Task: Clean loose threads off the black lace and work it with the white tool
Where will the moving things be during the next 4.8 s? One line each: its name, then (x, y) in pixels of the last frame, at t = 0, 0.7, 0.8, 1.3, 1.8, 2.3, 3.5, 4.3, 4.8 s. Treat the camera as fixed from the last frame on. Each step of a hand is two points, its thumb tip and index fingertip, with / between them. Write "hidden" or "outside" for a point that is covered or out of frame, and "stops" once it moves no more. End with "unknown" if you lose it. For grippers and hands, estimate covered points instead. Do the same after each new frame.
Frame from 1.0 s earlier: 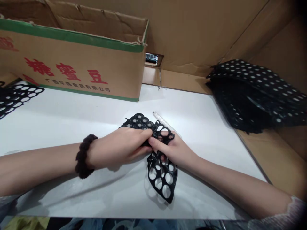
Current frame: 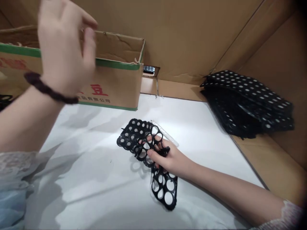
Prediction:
black perforated lace sheet: (150, 157) (153, 155) (150, 154) (154, 164) (157, 157) (158, 159) (161, 166) stops
right hand: (148, 151)/(145, 144) (165, 140)/(170, 148) (168, 151)/(169, 150) (150, 146)/(161, 151) (151, 137)/(157, 145) (148, 139)/(152, 148) (145, 148)/(148, 148) (150, 141)/(150, 145) (150, 146)/(147, 144)

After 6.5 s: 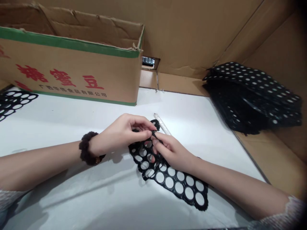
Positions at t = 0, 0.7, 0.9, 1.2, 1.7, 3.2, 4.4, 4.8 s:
left hand: (152, 133)/(156, 132) (134, 104)/(137, 108) (136, 108)/(139, 110) (145, 132)/(147, 130) (151, 136)/(152, 133) (146, 136)/(144, 139) (139, 134)/(142, 133) (142, 142)/(140, 146)
right hand: (153, 141)/(155, 149) (154, 134)/(152, 142) (156, 133)/(152, 141) (150, 138)/(154, 143) (152, 137)/(156, 145) (149, 141)/(158, 139) (148, 146)/(153, 141) (151, 139)/(158, 139)

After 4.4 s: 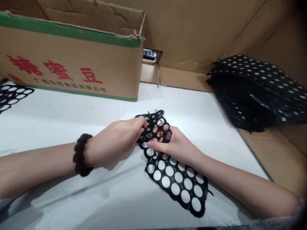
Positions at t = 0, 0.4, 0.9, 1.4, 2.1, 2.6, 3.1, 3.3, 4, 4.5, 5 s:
small black ring pieces: hidden hidden hidden hidden hidden hidden (139, 112) (135, 105) (114, 72) (90, 34) hidden
left hand: (140, 131)/(143, 130) (143, 140)/(141, 144) (81, 52)/(92, 54) unknown
right hand: (150, 144)/(155, 138) (153, 136)/(160, 137) (154, 138)/(160, 135) (155, 131)/(154, 132) (154, 133)/(153, 133) (155, 132)/(155, 131) (156, 132)/(157, 133) (153, 132)/(155, 132) (152, 133)/(154, 134) (153, 133)/(155, 136) (153, 137)/(156, 129)

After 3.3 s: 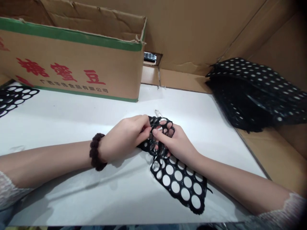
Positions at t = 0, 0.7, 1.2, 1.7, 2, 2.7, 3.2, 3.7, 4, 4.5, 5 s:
small black ring pieces: (137, 105) (118, 74) (97, 40) hidden hidden hidden hidden hidden hidden hidden hidden
left hand: (150, 129)/(147, 131) (153, 131)/(153, 131) (85, 46)/(91, 32) (129, 84)/(115, 89) (151, 144)/(142, 141) (126, 94)/(127, 100) (155, 124)/(154, 125) (154, 127)/(157, 128) (127, 93)/(131, 96) (147, 122)/(147, 121) (149, 118)/(153, 118)
right hand: (154, 131)/(156, 132) (153, 132)/(155, 133) (154, 132)/(156, 135) (154, 136)/(157, 128) (155, 134)/(157, 127) (155, 134)/(158, 128) (157, 128)/(157, 134) (156, 130)/(155, 134) (160, 127)/(162, 134) (156, 130)/(157, 129) (162, 123)/(160, 121)

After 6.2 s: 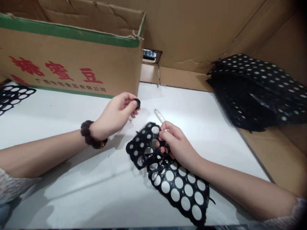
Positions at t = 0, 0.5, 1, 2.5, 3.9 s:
left hand: (140, 104)/(141, 105) (148, 128)/(147, 126) (152, 135)/(150, 131) (134, 114)/(125, 105) unknown
right hand: (157, 131)/(161, 134) (152, 133)/(149, 135) (154, 135)/(154, 138) (152, 135)/(152, 141) (149, 138)/(153, 134)

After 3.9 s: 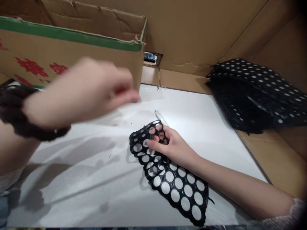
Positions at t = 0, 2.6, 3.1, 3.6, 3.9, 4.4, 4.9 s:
right hand: (149, 139)/(153, 135) (155, 132)/(152, 133) (155, 130)/(158, 139) (155, 130)/(160, 142) (155, 131)/(158, 143) (157, 127)/(152, 132) (154, 131)/(154, 140)

